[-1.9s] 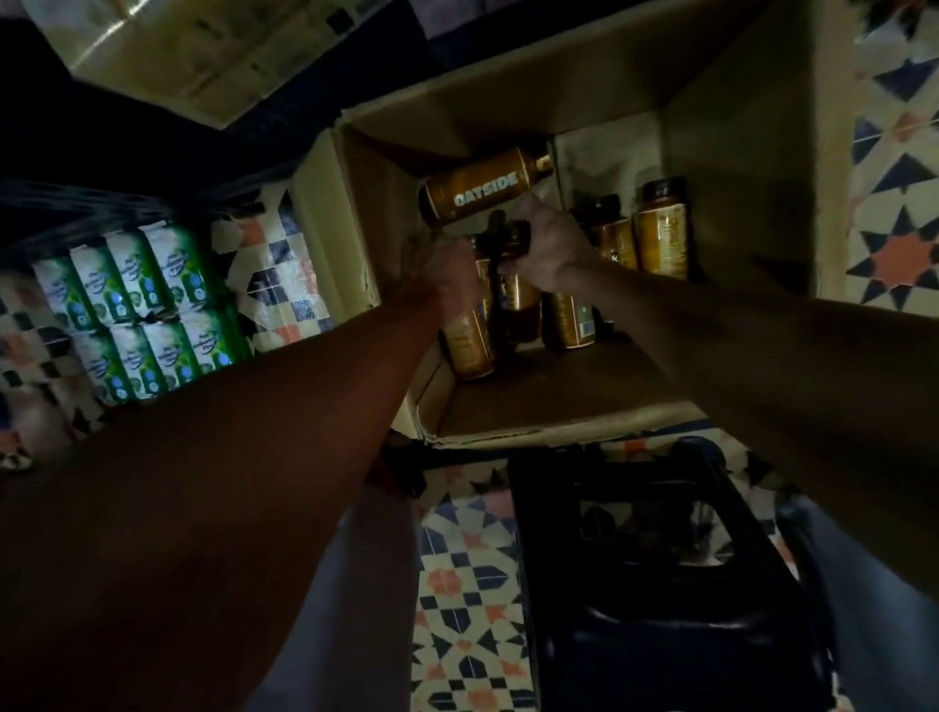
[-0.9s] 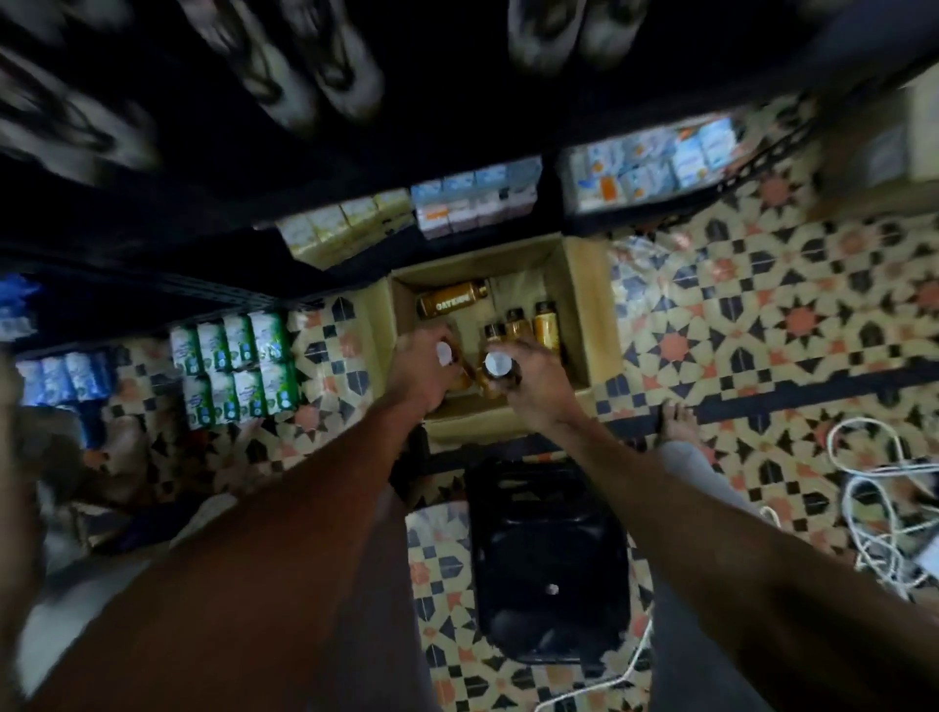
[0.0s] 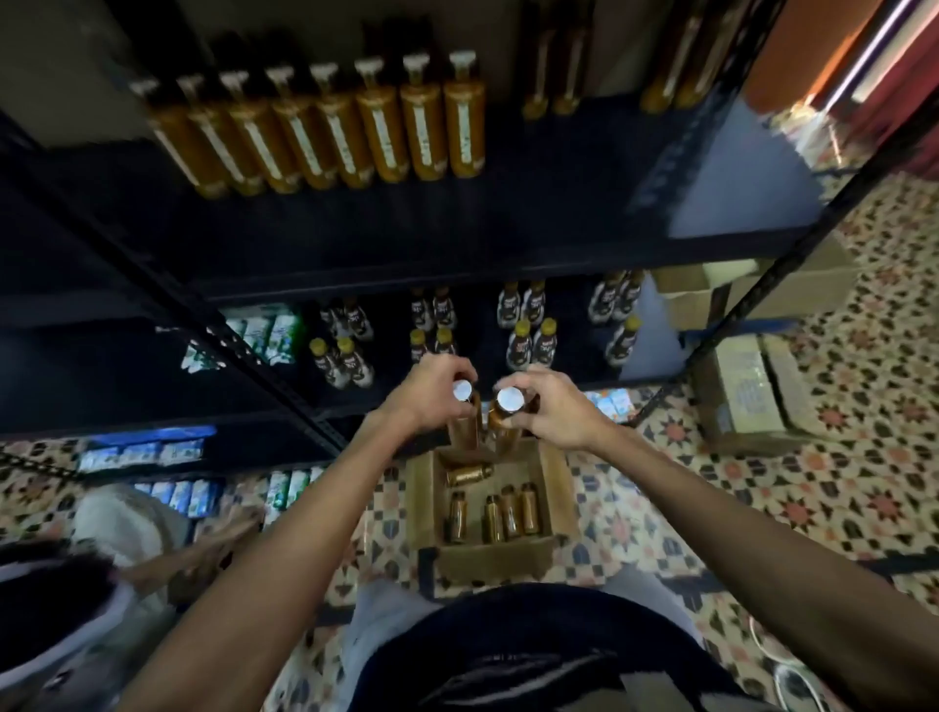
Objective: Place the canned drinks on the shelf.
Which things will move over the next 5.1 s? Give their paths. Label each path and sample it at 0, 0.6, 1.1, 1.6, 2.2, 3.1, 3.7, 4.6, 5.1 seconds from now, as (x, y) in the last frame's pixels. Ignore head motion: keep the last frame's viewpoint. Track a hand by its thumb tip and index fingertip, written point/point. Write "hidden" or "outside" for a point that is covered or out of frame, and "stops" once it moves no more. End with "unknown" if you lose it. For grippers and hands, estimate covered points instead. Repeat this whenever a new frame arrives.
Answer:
amber Oatside bottle with white cap: (464, 417) (469, 266) (490, 180) (490, 173) stops
amber Oatside bottle with white cap: (505, 421) (533, 262) (543, 169) stops
left hand: (473, 411)/(475, 380) (486, 245)/(487, 205) (509, 151)/(510, 108) (510, 144)/(513, 89) (498, 140)/(508, 99) (500, 143)/(508, 99) (499, 137)/(509, 93) (509, 122)/(487, 107) (493, 118)/(502, 86)
right hand: (504, 425)/(498, 389) (531, 248)/(521, 201) (536, 135)/(531, 89) (530, 135)/(528, 97) (516, 121)/(528, 91) (538, 133)/(524, 71) (529, 136)/(526, 82) (542, 137)/(524, 104) (541, 148)/(524, 111)

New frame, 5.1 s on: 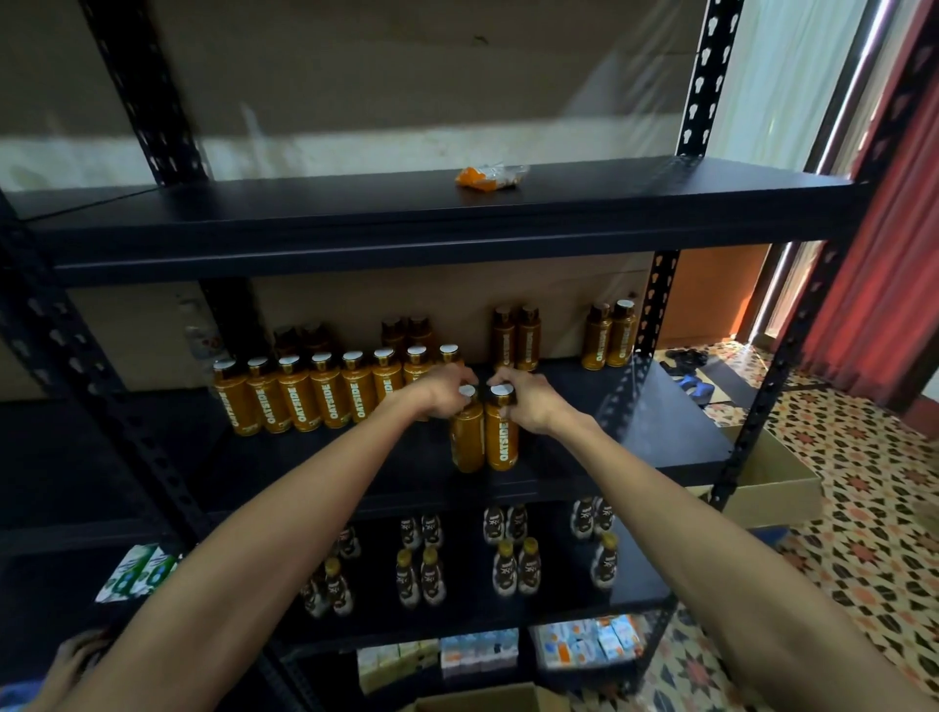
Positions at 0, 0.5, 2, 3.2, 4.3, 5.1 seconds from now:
amber Oatside bottle with white cap: (467, 430) (467, 431) (479, 391) (478, 373) stops
amber Oatside bottle with white cap: (502, 429) (502, 430) (508, 387) (509, 373) stops
left hand: (467, 396)/(474, 374) (474, 410)/(475, 372) (481, 364)/(487, 339) (489, 548)/(486, 508) outside unknown
right hand: (503, 413)/(490, 389) (503, 413)/(491, 388) (503, 371)/(499, 349) (506, 551)/(503, 507) outside outside

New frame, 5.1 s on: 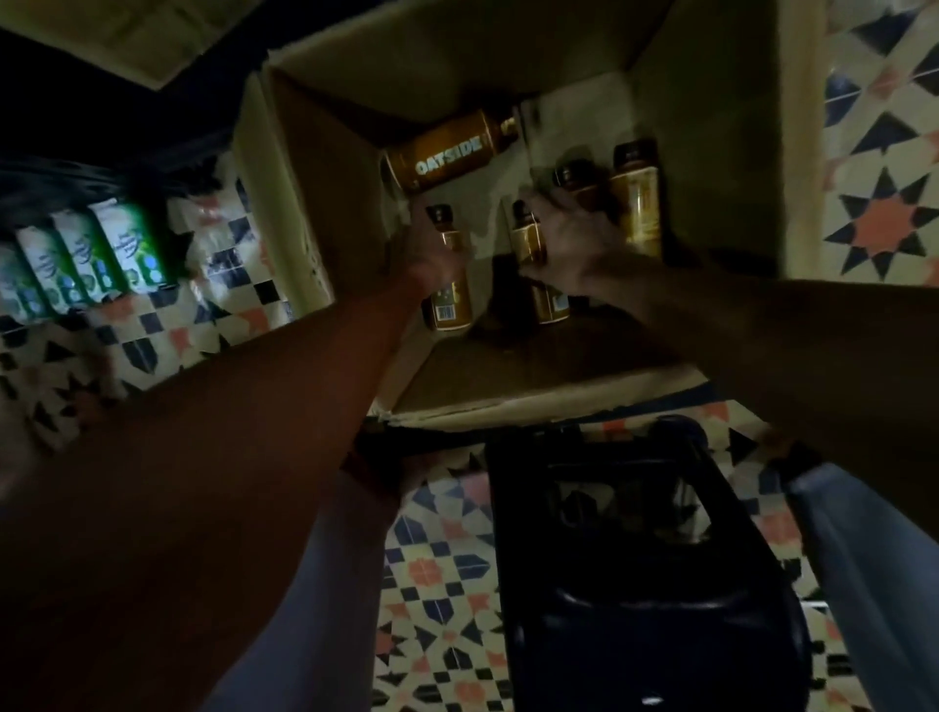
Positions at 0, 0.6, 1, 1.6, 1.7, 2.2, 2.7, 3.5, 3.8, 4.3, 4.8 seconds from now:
amber Oatside bottle with white cap: (454, 261) (470, 269) (462, 307) hidden hidden hidden hidden hidden hidden hidden hidden
amber Oatside bottle with white cap: (540, 267) (535, 268) (577, 295) hidden hidden hidden hidden hidden hidden hidden hidden
right hand: (524, 265)/(523, 191) (516, 258)/(512, 222) (562, 322)/(569, 251) unknown

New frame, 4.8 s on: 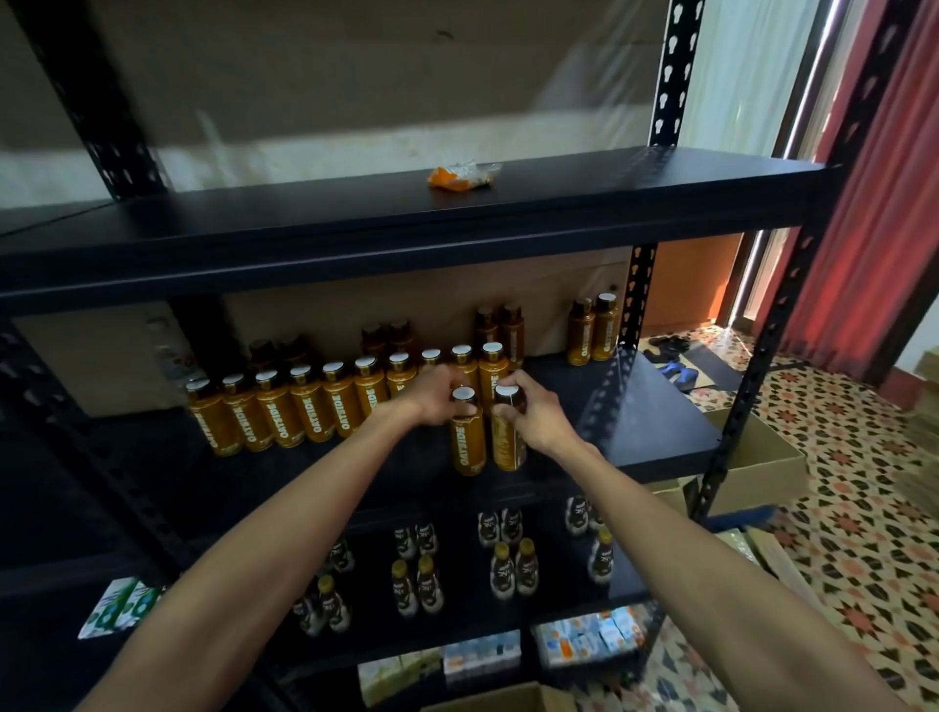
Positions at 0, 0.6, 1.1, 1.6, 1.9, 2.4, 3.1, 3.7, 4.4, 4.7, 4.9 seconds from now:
amber Oatside bottle with white cap: (467, 433) (472, 432) (473, 430) (472, 430) (487, 426) (545, 404) (526, 385) (527, 385) (525, 377) stops
amber Oatside bottle with white cap: (508, 430) (509, 427) (507, 428) (506, 426) (520, 423) (575, 403) (554, 381) stops
left hand: (475, 410)/(470, 376) (480, 414)/(473, 382) (480, 412)/(471, 375) (478, 412)/(472, 378) (495, 407)/(489, 375) (555, 384)/(551, 359) (537, 361)/(531, 339) (539, 363)/(533, 324) (506, 548)/(497, 509) (515, 632)/(509, 595) (515, 688)/(509, 659)
right hand: (496, 408)/(499, 391) (486, 393)/(498, 386) (498, 399)/(485, 379) (496, 410)/(493, 370) (514, 408)/(510, 379) (573, 384)/(576, 361) (553, 362)/(557, 343) (559, 348)/(584, 321) (512, 523)/(511, 487) (520, 622)/(518, 582) (531, 703)/(534, 667)

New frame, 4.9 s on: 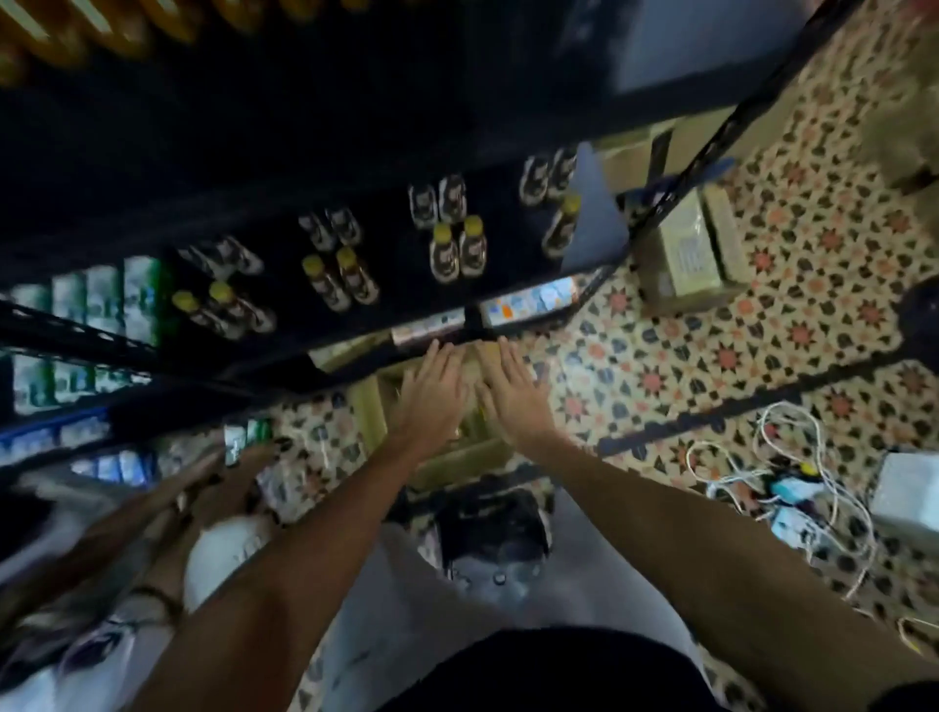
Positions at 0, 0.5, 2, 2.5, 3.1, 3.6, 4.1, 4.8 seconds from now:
amber Oatside bottle with white cap: (422, 387) (422, 387) (434, 418) (431, 424) (433, 426) (423, 411) (392, 286) (317, 39)
amber Oatside bottle with white cap: (452, 415) (452, 415) (449, 420) (450, 422) (454, 421) (459, 402) (448, 274) outside
left hand: (465, 375)/(458, 348) (450, 419)/(449, 410) (443, 411)/(431, 390) (439, 425)/(435, 420) (438, 422)/(429, 413) (441, 398)/(418, 378) (418, 259)/(384, 228) outside
right hand: (482, 383)/(483, 350) (478, 431)/(482, 412) (447, 408)/(452, 397) (445, 426)/(451, 412) (449, 423)/(459, 402) (446, 396)/(458, 365) (416, 258)/(438, 199) outside

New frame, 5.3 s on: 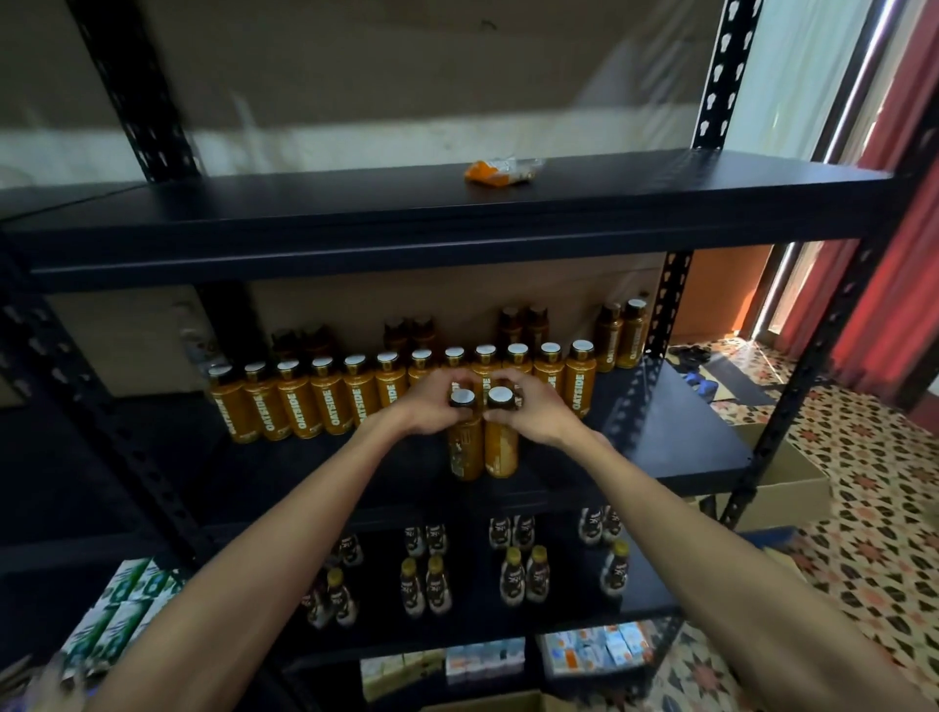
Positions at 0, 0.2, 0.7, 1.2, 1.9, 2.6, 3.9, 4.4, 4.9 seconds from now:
amber Oatside bottle with white cap: (465, 436) (461, 438) (463, 438) (462, 440) (462, 438) (462, 437) (633, 389) (616, 380) (618, 380)
amber Oatside bottle with white cap: (500, 433) (500, 437) (501, 438) (499, 439) (497, 438) (499, 432) (665, 388) (645, 373) (644, 369)
left hand: (471, 413)/(482, 381) (468, 409)/(480, 391) (475, 407)/(465, 373) (466, 418)/(469, 384) (466, 417)/(467, 383) (463, 418)/(469, 384) (641, 376)/(644, 348) (624, 362)/(625, 341) (625, 363)/(624, 334)
right hand: (488, 415)/(490, 379) (510, 413)/(486, 391) (508, 413)/(484, 392) (514, 412)/(483, 390) (486, 415)/(491, 365) (488, 419)/(490, 377) (663, 377)/(673, 355) (643, 362)/(649, 339) (636, 360)/(641, 337)

